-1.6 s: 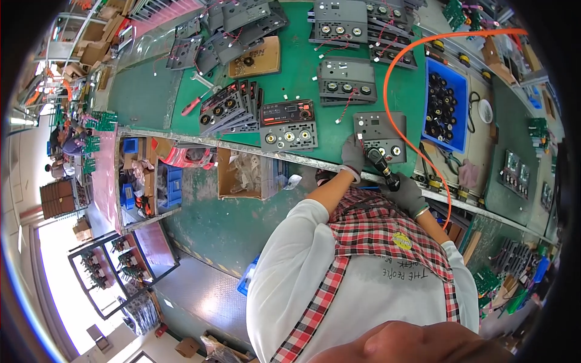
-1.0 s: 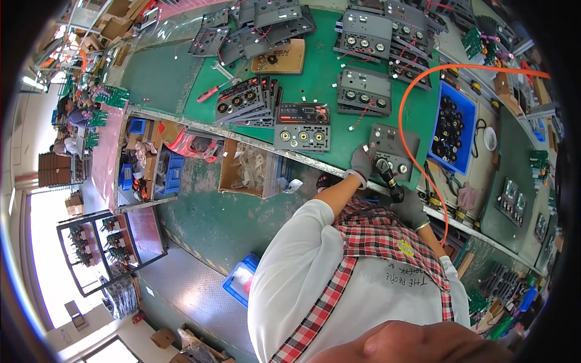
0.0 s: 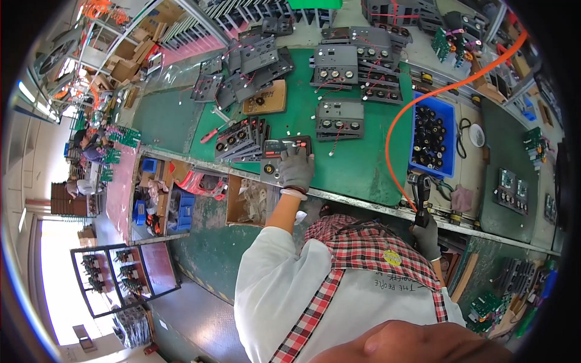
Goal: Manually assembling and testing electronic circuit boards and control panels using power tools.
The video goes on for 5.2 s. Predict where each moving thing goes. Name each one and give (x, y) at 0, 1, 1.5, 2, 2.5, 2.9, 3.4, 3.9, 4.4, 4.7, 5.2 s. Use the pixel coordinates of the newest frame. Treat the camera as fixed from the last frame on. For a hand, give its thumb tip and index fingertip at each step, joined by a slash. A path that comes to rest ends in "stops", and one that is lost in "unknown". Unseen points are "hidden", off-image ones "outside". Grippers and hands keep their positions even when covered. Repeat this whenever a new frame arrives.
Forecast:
black pneumatic ratchet wrench: (422, 200) (418, 206) (394, 198) (392, 199) (387, 196) (381, 197) (379, 198) (371, 195) (373, 195) (391, 198) (421, 199)
grey control panel with three terminals: (340, 118) (353, 155) (363, 173) (364, 175) (366, 171) (369, 172) (371, 175) (372, 172) (377, 173) (372, 178) (271, 157)
left hand: (311, 155)/(301, 148) (330, 170)/(336, 155) (348, 172)/(348, 172) (347, 172)/(348, 173) (349, 168)/(350, 171) (349, 168)/(351, 171) (352, 167)/(353, 170) (352, 167)/(353, 172) (356, 166)/(355, 169) (354, 176)/(354, 176) (292, 167)/(277, 158)
right hand: (414, 226)/(418, 215) (406, 233)/(413, 223) (392, 225)/(398, 211) (391, 226)/(399, 214) (387, 224)/(395, 211) (385, 223)/(392, 211) (384, 224)/(390, 209) (375, 220)/(383, 208) (378, 219)/(383, 207) (398, 224)/(400, 213) (424, 227)/(424, 218)

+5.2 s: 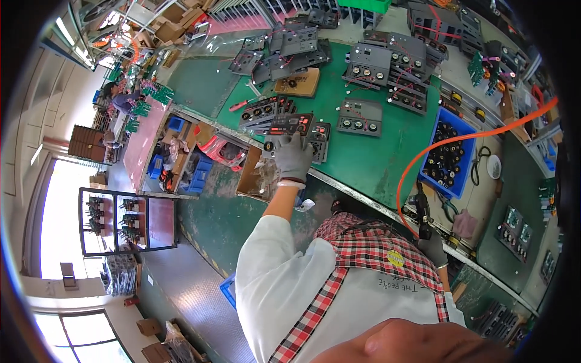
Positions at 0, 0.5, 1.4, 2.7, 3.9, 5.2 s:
black pneumatic ratchet wrench: (422, 211) (412, 162) (407, 172) (407, 172) (407, 172) (401, 165)
grey control panel with three terminals: (290, 133) (302, 142) (306, 145) (321, 124) hidden hidden
dark green conveyor pallet with circuit boards: (517, 216) (517, 216) (517, 216) (517, 216) (520, 218) (534, 237)
left hand: (307, 147)/(296, 136) (293, 140)/(279, 132) (288, 150)/(286, 146) (303, 137)/(298, 133) (355, 142)/(351, 140) (341, 131)/(346, 133)
right hand: (419, 240)/(421, 231) (410, 187)/(420, 175) (322, 159)/(333, 151) (328, 135)/(339, 135) (469, 232)/(479, 227) (384, 192)/(393, 177)

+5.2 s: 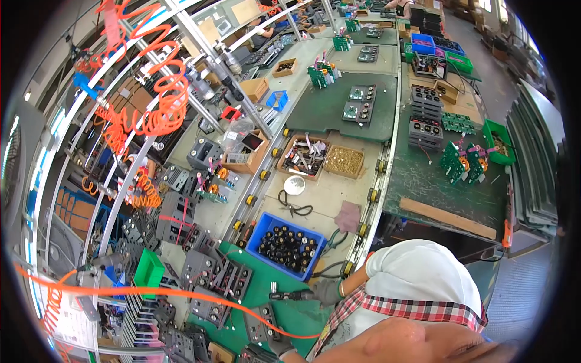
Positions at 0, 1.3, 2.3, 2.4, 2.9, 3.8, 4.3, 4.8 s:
black pneumatic ratchet wrench: (295, 295) (306, 294) (303, 297) (304, 305) (305, 303) (305, 313) (305, 312) (314, 278)
grey control panel with three terminals: (261, 323) (281, 314) (284, 306) (284, 308) (289, 302) (289, 300) (286, 301) (252, 320)
left hand: (268, 331)/(271, 326) (287, 319)/(287, 317) (289, 313)/(292, 308) (289, 317)/(292, 310) (295, 314)/(298, 308) (293, 313)/(296, 307) (288, 314)/(291, 307) (268, 323)/(257, 322)
right hand: (322, 305)/(309, 296) (339, 291)/(327, 279) (334, 293)/(324, 282) (333, 297)/(325, 288) (335, 296)/(328, 287) (335, 304)/(327, 295) (335, 304)/(327, 295) (346, 280)/(337, 273)

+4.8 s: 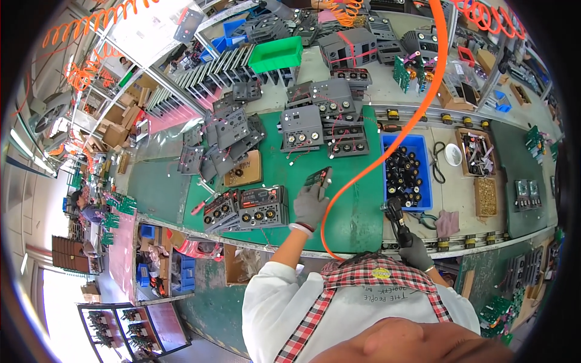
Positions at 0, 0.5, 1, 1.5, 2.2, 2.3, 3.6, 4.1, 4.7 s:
black pneumatic ratchet wrench: (398, 222) (408, 236) (414, 248) (400, 231) (388, 229) (388, 228) (376, 231) (368, 233) (366, 234)
grey control panel with three terminals: (301, 128) (302, 128) (306, 127) (354, 193) (356, 209) (356, 208) (359, 209) stops
left hand: (324, 198)/(317, 185) (290, 143)/(287, 146) (289, 128)/(283, 129) (335, 197)/(337, 192) (343, 209)/(345, 209) stops
right hand: (400, 252)/(402, 239) (402, 262)/(414, 250) (403, 274)/(414, 265) (403, 258)/(408, 242) (390, 254)/(398, 244) (390, 253)/(398, 244) (384, 255)/(389, 245) (379, 256)/(382, 244) (376, 257)/(380, 242)

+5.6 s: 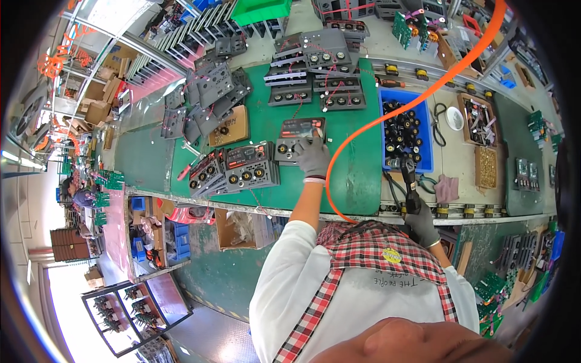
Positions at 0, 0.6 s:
grey control panel with three terminals: (300, 140) (312, 142)
left hand: (324, 147)/(313, 133) (306, 68)/(303, 67)

